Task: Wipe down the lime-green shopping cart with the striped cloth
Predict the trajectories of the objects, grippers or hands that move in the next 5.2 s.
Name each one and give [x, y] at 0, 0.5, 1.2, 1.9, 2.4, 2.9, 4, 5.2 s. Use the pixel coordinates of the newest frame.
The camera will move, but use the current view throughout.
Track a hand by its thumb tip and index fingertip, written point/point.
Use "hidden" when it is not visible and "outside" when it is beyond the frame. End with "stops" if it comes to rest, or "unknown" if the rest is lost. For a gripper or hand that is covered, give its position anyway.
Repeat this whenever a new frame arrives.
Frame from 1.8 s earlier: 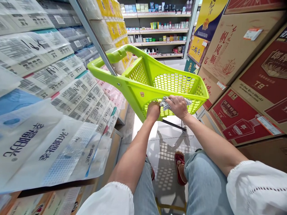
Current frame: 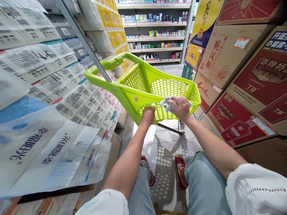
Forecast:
striped cloth: [173, 104] [170, 104] [174, 115] [175, 108] [174, 109] [174, 114] [173, 114] [180, 110]
left hand: [156, 109]/[155, 110] [162, 109]/[164, 108] [163, 109]/[165, 106] [162, 109]/[163, 110] [163, 108]/[164, 108] [163, 108]/[164, 108] [162, 108]/[163, 108] [169, 111]/[169, 110]
right hand: [169, 107]/[167, 102] [168, 106]/[166, 102] [170, 117]/[167, 116] [171, 110]/[168, 108] [170, 110]/[168, 108] [170, 115]/[167, 114] [169, 116]/[167, 115] [176, 111]/[173, 107]

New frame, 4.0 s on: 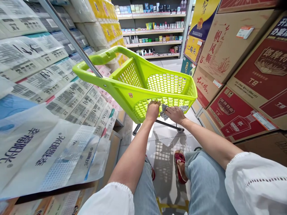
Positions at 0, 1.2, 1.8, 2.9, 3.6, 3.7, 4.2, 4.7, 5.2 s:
striped cloth: [172, 111] [178, 107] [180, 105] [179, 109] [182, 105] [179, 107] [182, 105] [180, 96] [173, 96]
left hand: [160, 104]/[161, 104] [167, 107]/[168, 107] [167, 108]/[168, 107] [168, 105]/[169, 104] [167, 105]/[169, 104] [168, 105]/[169, 104] [167, 106]/[169, 104] [167, 103]/[167, 101] [148, 88]/[150, 91]
right hand: [168, 113]/[165, 112] [174, 108]/[171, 103] [176, 106]/[173, 103] [177, 111]/[174, 110] [179, 106]/[175, 104] [177, 110]/[174, 109] [177, 106]/[173, 103] [182, 96]/[179, 87] [171, 94]/[170, 88]

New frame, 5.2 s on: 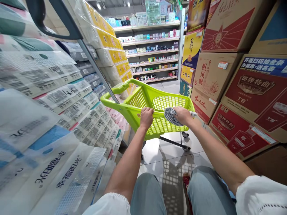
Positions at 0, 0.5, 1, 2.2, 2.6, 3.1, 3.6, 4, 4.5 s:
striped cloth: [174, 116] [172, 118] [173, 117] [183, 119] [179, 120] [186, 125] [177, 122] [188, 125] [184, 124]
left hand: [153, 111]/[155, 113] [155, 113]/[156, 115] [157, 113]/[159, 115] [159, 114]/[160, 115] [169, 117]/[171, 117] [170, 117]/[171, 118] [168, 118]/[170, 120] [171, 116]/[172, 118] [171, 116]/[172, 119]
right hand: [173, 114]/[172, 110] [173, 116]/[167, 112] [173, 114]/[170, 110] [184, 117]/[180, 111] [181, 118]/[178, 113] [188, 123]/[183, 117] [176, 119]/[173, 114] [191, 123]/[185, 117] [185, 121]/[179, 116]

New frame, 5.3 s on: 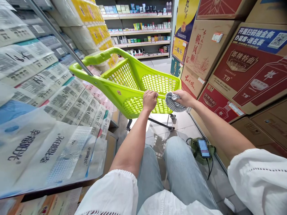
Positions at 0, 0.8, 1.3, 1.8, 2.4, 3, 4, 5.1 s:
lime-green shopping cart: [136, 87] [137, 85] [138, 84] [137, 83] [138, 82] [140, 80] [144, 80] [144, 83]
striped cloth: [175, 102] [164, 104] [164, 103] [161, 105] [161, 103] [163, 101] [158, 113] [154, 113]
left hand: [157, 94]/[159, 97] [158, 101]/[161, 100] [157, 101]/[159, 102] [156, 103]/[158, 101] [156, 101]/[158, 102] [153, 101]/[154, 103] [150, 102]/[151, 104] [146, 106]/[148, 108]
right hand: [173, 99]/[169, 95] [165, 102]/[160, 97] [167, 101]/[160, 99] [162, 104]/[158, 100] [160, 102]/[159, 98] [163, 100]/[163, 95] [154, 116]/[150, 116] [150, 118]/[146, 116]

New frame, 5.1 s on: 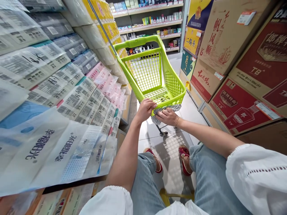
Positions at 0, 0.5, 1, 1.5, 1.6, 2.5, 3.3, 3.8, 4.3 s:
lime-green shopping cart: [153, 79] [150, 84] [151, 83] [159, 81] [159, 82] [159, 82] [156, 81] [154, 81] [153, 80]
left hand: [156, 105]/[157, 108] [149, 109]/[152, 109] [151, 107]/[154, 109] [153, 106]/[157, 106] [153, 106]/[158, 106] [156, 105]/[159, 106] [153, 105]/[157, 106] stops
right hand: [160, 118]/[155, 117] [158, 121]/[152, 121] [159, 116]/[154, 114] [157, 117]/[154, 115] [157, 117]/[154, 115] [160, 118]/[159, 116] [164, 118]/[161, 117] [164, 109]/[160, 105] [164, 114]/[161, 112]

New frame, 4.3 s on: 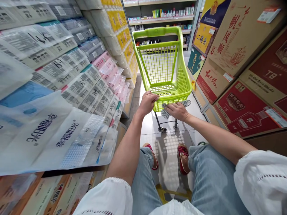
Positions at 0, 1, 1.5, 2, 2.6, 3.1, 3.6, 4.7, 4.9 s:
striped cloth: [173, 109] [173, 103] [174, 108] [176, 107] [176, 99] [176, 106] [176, 107] [178, 103] [172, 93]
left hand: [157, 98]/[160, 100] [157, 97]/[158, 101] [165, 95]/[166, 96] [165, 97]/[166, 99] [163, 97]/[165, 99] [163, 96]/[164, 99] [162, 97]/[164, 99] [162, 97]/[164, 99] [161, 98]/[163, 100]
right hand: [168, 110]/[165, 108] [171, 103]/[167, 100] [171, 109]/[168, 107] [173, 108]/[170, 107] [175, 101]/[171, 98] [173, 106]/[169, 105] [174, 108]/[169, 106] [176, 106]/[172, 99] [173, 98]/[168, 89]

